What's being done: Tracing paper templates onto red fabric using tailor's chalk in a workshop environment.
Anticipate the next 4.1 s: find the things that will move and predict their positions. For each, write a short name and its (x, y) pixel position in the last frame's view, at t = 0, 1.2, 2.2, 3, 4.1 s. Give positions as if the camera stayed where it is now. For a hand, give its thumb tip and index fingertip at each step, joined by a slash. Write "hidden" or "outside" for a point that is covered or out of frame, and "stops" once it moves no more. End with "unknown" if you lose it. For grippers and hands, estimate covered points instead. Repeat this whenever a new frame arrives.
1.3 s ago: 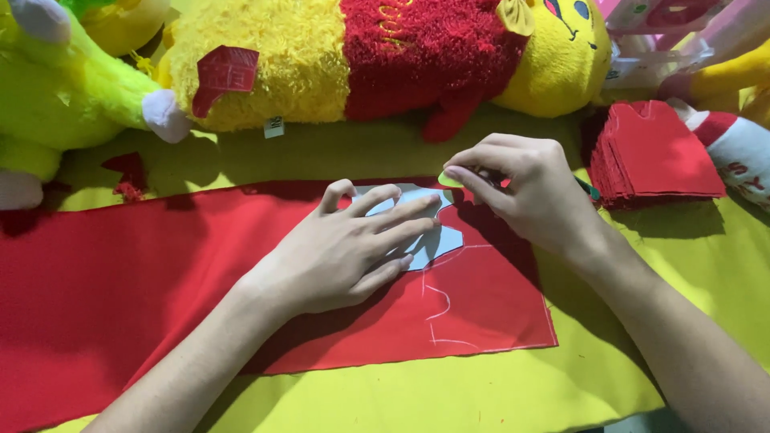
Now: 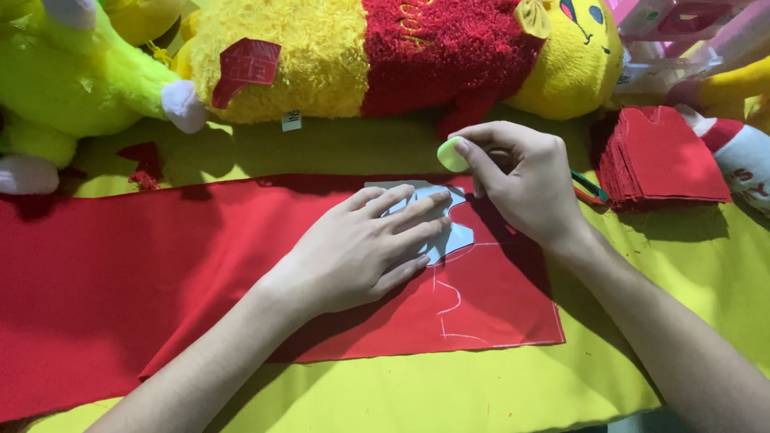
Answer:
round pale yellow tailor's chalk: (452, 154) (432, 170) (437, 160) (468, 155) (466, 158)
right hand: (456, 145)/(451, 142) (422, 162)/(421, 165) (439, 156)/(433, 155) (470, 148)/(460, 147) (467, 149)/(459, 149)

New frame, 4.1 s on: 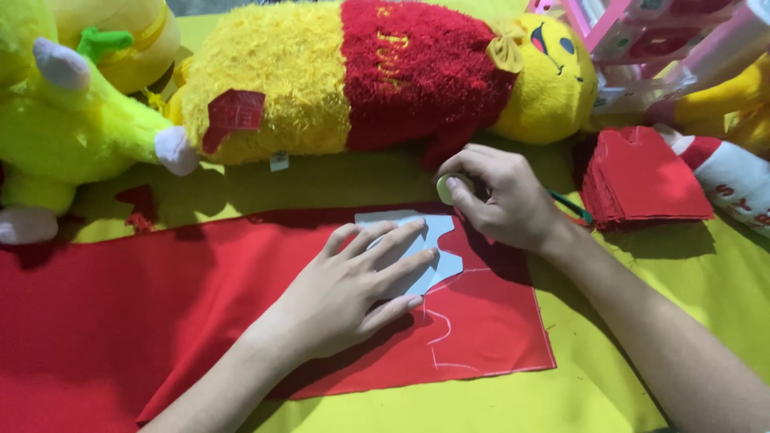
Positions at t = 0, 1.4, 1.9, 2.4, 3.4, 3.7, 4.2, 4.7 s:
round pale yellow tailor's chalk: (449, 189) (438, 203) (435, 197) (441, 203) (451, 181) (449, 191) (443, 199) (437, 206)
left hand: (416, 304)/(431, 256) (419, 305)/(433, 257) (423, 310)/(433, 255) (430, 316)/(433, 253) stops
right hand: (449, 180)/(442, 180) (440, 204)/(431, 206) (432, 197)/(421, 194) (438, 205)/(432, 207) (446, 174)/(437, 169) (444, 184)/(432, 180) (436, 197)/(428, 194) (436, 204)/(426, 204)

